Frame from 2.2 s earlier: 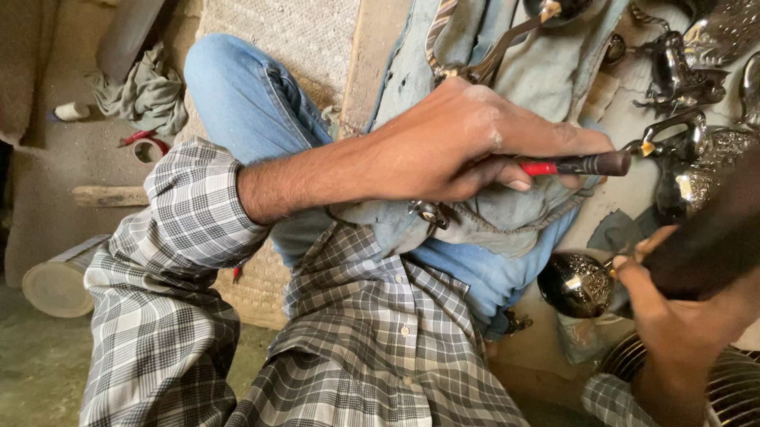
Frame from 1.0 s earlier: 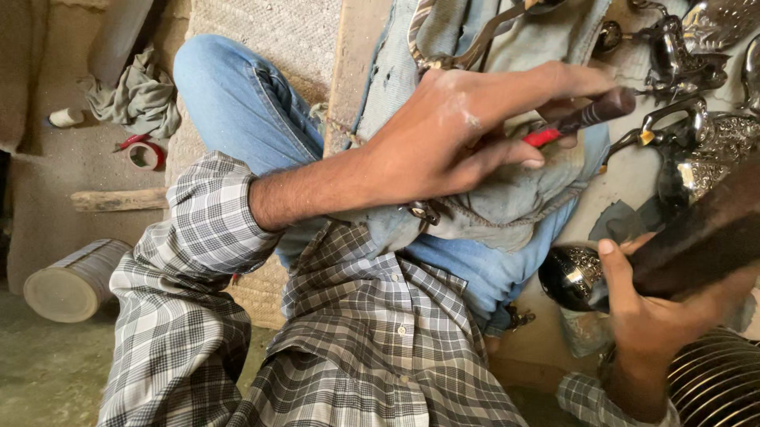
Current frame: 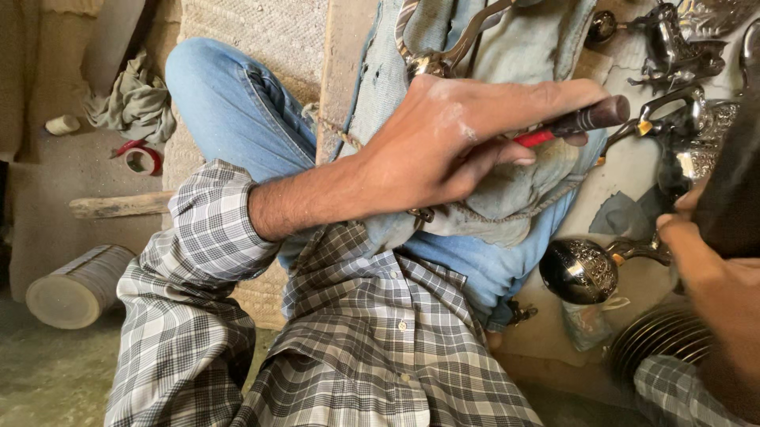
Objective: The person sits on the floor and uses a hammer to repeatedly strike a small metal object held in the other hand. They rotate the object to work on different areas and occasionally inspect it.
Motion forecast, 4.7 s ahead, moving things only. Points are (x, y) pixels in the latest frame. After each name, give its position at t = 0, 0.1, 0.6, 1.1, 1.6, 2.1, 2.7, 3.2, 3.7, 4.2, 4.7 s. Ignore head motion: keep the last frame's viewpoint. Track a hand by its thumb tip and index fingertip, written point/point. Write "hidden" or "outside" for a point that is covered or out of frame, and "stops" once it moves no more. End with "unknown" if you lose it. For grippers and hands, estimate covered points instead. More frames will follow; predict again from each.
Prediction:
metal chisel with red band: (555, 129) (554, 131) (563, 155) (560, 185) (555, 199) (538, 227) (558, 154) (549, 152) (533, 135) (504, 130) (503, 140)
dark flat wooden mallet: (730, 184) (701, 147) (718, 235) (687, 248) (674, 271) (667, 322) (703, 241) (720, 245) (680, 142) (673, 100) hidden
left hand: (528, 149)/(593, 95) (528, 149)/(590, 98) (539, 159)/(611, 131) (518, 170)/(605, 165) (508, 204)/(581, 183) (504, 237)/(526, 241) (533, 161)/(607, 134) (531, 157)/(602, 121) (520, 155)/(564, 96) (506, 155)/(520, 90) (500, 162)/(522, 102)
right hand: (684, 229)/(695, 220) (671, 245)/(665, 223) (646, 251)/(667, 249) (609, 254)/(700, 246) (580, 273)/(682, 261) (580, 268)/(658, 279) (628, 247)/(729, 231) (659, 245)/(677, 238) (669, 233)/(677, 216) (627, 149)/(629, 126) (669, 224)/(668, 203)

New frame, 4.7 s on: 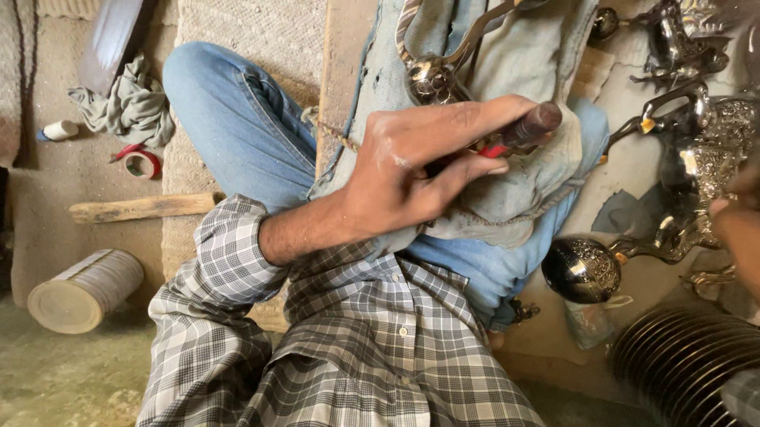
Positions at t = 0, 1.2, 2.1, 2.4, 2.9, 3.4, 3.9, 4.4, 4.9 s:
metal chisel with red band: (503, 141) (536, 210) (514, 161) (512, 163) (479, 140) (493, 155) (516, 185) (498, 144) (504, 163)
dark flat wooden mallet: hidden (635, 247) (699, 247) (693, 183) (717, 110) (624, 160) (694, 237) (641, 205) (632, 176)
left hand: (501, 163)/(523, 103) (491, 199)/(493, 194) (492, 174)/(547, 143) (488, 176)/(543, 140) (468, 161)/(490, 110) (485, 169)/(515, 132) (467, 180)/(553, 166) (483, 174)/(527, 120) (487, 178)/(537, 134)
right hand: (672, 221)/(670, 200) (568, 263)/(678, 264) (619, 245)/(717, 224) (634, 227)/(658, 207) (656, 196)/(662, 149) (649, 218)/(657, 200) (604, 244)/(665, 219) (584, 243)/(668, 194) (623, 230)/(652, 216)

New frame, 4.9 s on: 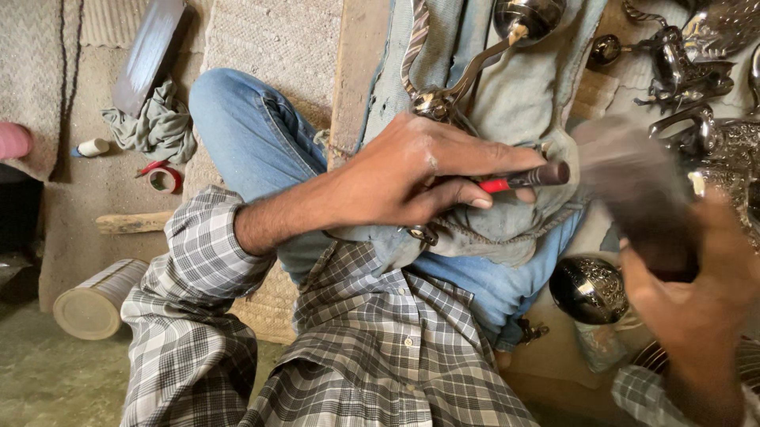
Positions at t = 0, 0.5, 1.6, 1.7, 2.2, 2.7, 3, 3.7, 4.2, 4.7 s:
metal chisel with red band: (508, 181) (482, 168) (510, 204) (513, 212) (511, 241) (514, 183) (477, 164) (508, 219) (494, 189) (487, 172)
dark flat wooden mallet: (641, 196) (715, 137) (706, 299) (617, 241) (660, 317) (632, 279) (700, 234) (613, 254) (692, 245) (669, 192)
left hand: (492, 196)/(540, 154) (477, 189)/(502, 142) (455, 195)/(538, 185) (442, 192)/(540, 194) (475, 247)/(535, 243) (498, 212)/(542, 187) (470, 189)/(490, 134) (450, 197)/(542, 208) (477, 210)/(517, 167) (477, 201)/(506, 153)
right hand: (634, 249)/(662, 236) (642, 223)/(668, 206) (629, 267)/(658, 260) (607, 270)/(661, 252) (556, 281)/(595, 275) (561, 274)/(640, 270) (639, 258)/(681, 247) (591, 281)/(658, 256) (615, 274)/(676, 254) (637, 264)/(657, 236)

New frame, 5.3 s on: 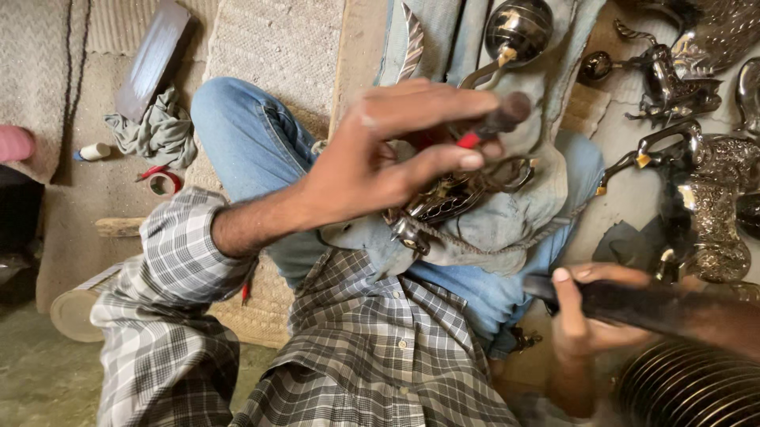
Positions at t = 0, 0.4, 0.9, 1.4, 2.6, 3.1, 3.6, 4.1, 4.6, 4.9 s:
metal chisel with red band: (480, 132) (542, 166) (539, 179) (535, 192) (540, 224) (525, 248) (549, 216) (549, 220) (547, 214) (543, 199)
dark flat wooden mallet: (659, 308) (622, 278) (630, 297) (628, 302) (652, 337) (648, 365) (642, 290) (644, 301) (647, 269) (665, 265)
left hand: (470, 157)/(491, 104) (524, 180)/(593, 133) (508, 175)/(584, 149) (511, 196)/(573, 166) (498, 213)/(571, 207) (485, 229)/(546, 255) (511, 205)/(591, 201) (519, 228)/(585, 208) (502, 208)/(545, 208) (501, 188)/(583, 177)
right hand: (573, 275)/(690, 281) (520, 286)/(581, 266) (525, 284)/(583, 275) (536, 288)/(604, 279) (587, 316)/(699, 337) (574, 306)/(650, 311) (563, 298)/(672, 312) (564, 290)/(674, 286) (558, 287)/(664, 270) (578, 278)/(696, 262)

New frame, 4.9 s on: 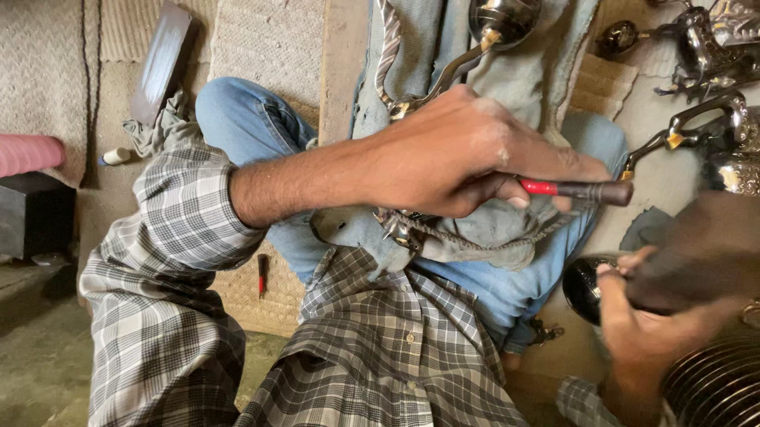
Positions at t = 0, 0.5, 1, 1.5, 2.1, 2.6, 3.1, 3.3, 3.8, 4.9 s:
metal chisel with red band: (556, 189) (537, 170) (506, 148) (562, 209) (554, 232) (544, 257) (529, 278) (582, 248) (569, 228) (556, 198)
dark flat wooden mallet: (701, 255) (743, 264) (711, 155) (675, 262) (689, 333) (700, 366) (655, 391) (685, 375) (696, 372) (724, 251)
left hand: (512, 178)/(598, 164) (518, 188)/(563, 144) (509, 168)/(525, 101) (514, 181)/(600, 185) (519, 230)/(602, 236) (513, 260)/(603, 291) (498, 269)/(555, 320) (548, 253)/(625, 277) (533, 241)/(627, 233) (543, 206)/(608, 174)
right hand: (602, 270)/(737, 252) (684, 253)/(702, 251) (683, 241)/(742, 200) (582, 287)/(698, 283) (606, 298)/(719, 322) (621, 298)/(665, 300) (612, 314)/(643, 327) (594, 310)/(621, 310) (630, 311)/(756, 362) (666, 296)/(728, 279)

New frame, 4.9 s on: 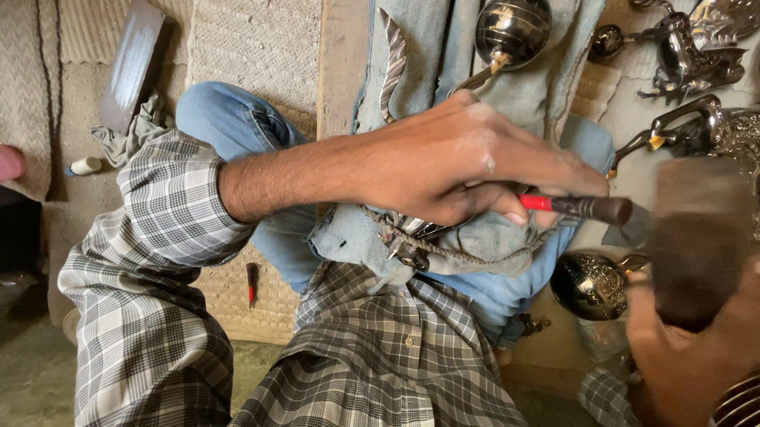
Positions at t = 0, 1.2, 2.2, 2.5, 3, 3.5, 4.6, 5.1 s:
metal chisel with red band: (552, 204) (558, 234) (549, 236) (557, 218) (554, 215) (546, 189) (485, 183) (544, 206)
dark flat wooden mallet: (698, 243) (660, 292) (643, 267) (680, 306) (687, 321) (712, 224) (631, 200) (681, 261)
left hand: (538, 211)/(604, 183) (522, 232)/(598, 219) (510, 212)/(565, 231) (520, 221)/(587, 204) (518, 213)/(595, 199) (520, 197)/(581, 168) (479, 196)/(503, 168) (522, 199)/(578, 188)
right hand: (646, 286)/(702, 269) (605, 282)/(647, 291) (577, 278)/(682, 297) (606, 285)/(737, 314) (628, 282)/(728, 294) (640, 259)/(667, 245) (669, 265)/(712, 210) (592, 281)/(702, 272)

